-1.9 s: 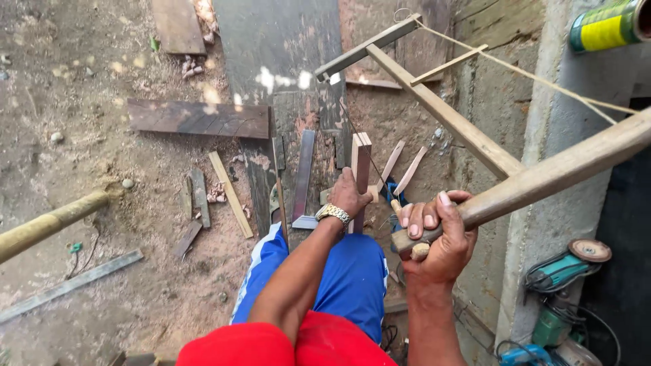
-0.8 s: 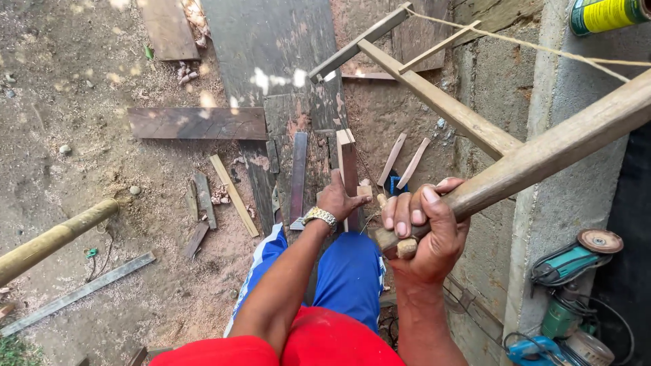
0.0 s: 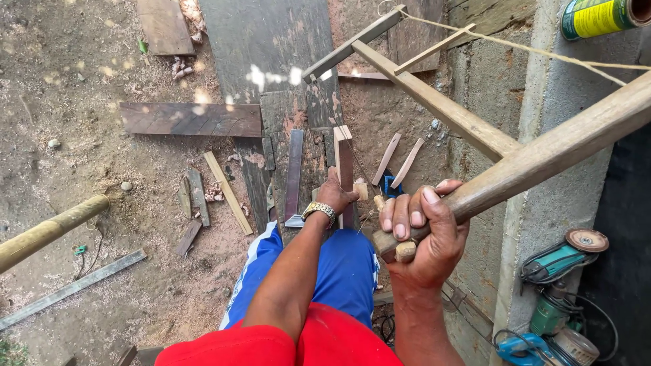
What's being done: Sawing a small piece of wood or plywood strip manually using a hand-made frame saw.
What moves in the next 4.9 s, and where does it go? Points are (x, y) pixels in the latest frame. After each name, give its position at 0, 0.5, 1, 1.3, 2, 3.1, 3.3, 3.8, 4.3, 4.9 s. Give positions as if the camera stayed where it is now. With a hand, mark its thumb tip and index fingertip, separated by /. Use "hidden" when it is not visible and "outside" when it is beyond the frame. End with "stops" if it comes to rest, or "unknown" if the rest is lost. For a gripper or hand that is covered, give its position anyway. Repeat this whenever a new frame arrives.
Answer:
wooden frame saw: (425, 96) (434, 107) (419, 99) (435, 111) (436, 118) (426, 114) (441, 129) (430, 111) (420, 104) (411, 99)
right hand: (430, 196)/(441, 182) (444, 212)/(456, 203) (418, 183)/(429, 178) (458, 242)/(471, 228) (456, 259)/(469, 235) (432, 213)/(438, 207) (459, 265)/(470, 247) (430, 206)/(440, 200) (411, 180)/(420, 180) (405, 174)/(415, 171)

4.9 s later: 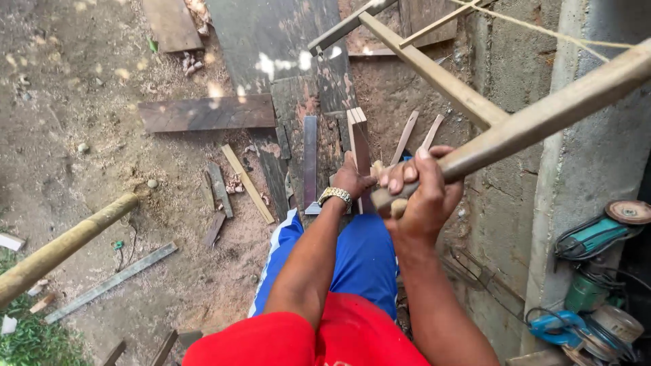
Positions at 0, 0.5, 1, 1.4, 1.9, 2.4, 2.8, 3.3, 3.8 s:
wooden frame saw: (429, 70) (459, 93) (465, 94) (426, 65) (432, 71) (471, 105) (428, 65) (427, 64) (468, 105)
right hand: (425, 154)/(435, 150) (465, 222)/(474, 213) (476, 242)/(488, 227) (418, 151)/(430, 147) (432, 180)/(443, 175) (502, 274)/(510, 253) (439, 184)/(448, 178) (425, 172)/(438, 165) (484, 287)/(505, 260)

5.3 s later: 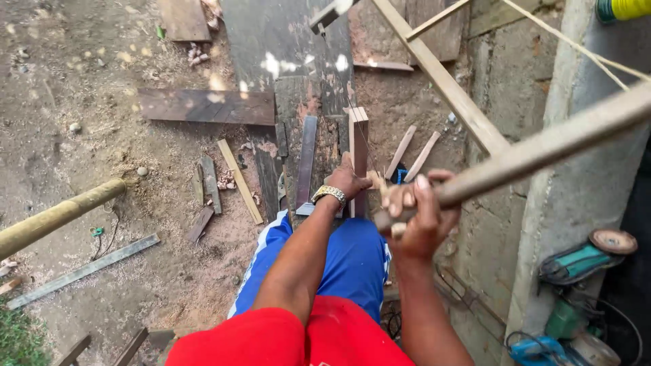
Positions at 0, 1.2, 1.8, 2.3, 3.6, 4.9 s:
wooden frame saw: (437, 74) (461, 117) (472, 136) (454, 99) (445, 110) (443, 83)
left hand: (371, 182)/(340, 150) (371, 181)/(342, 150) (367, 177)/(341, 147) (364, 176)/(339, 147) (354, 179)/(329, 142) (365, 180)/(345, 157)
right hand: (420, 180)/(433, 173) (467, 298)/(480, 282) (464, 332)/(472, 335) (449, 250)/(459, 235) (424, 242)/(433, 232) (428, 206)/(437, 200)

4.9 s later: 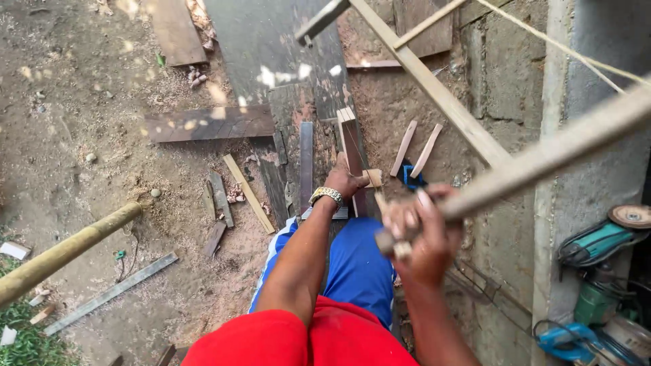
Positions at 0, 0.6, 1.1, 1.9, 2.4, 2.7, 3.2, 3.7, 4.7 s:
wooden frame saw: (421, 74) (402, 64) (437, 99) (409, 62) (442, 105) (419, 77) (410, 61) (442, 105) (421, 77)
right hand: (423, 198)/(431, 191) (402, 171)/(411, 165) (431, 244)/(446, 236) (402, 175)/(409, 171) (443, 271)/(453, 263) (421, 199)/(427, 195) (403, 178)/(409, 176) (453, 280)/(461, 278) (434, 221)/(435, 218)

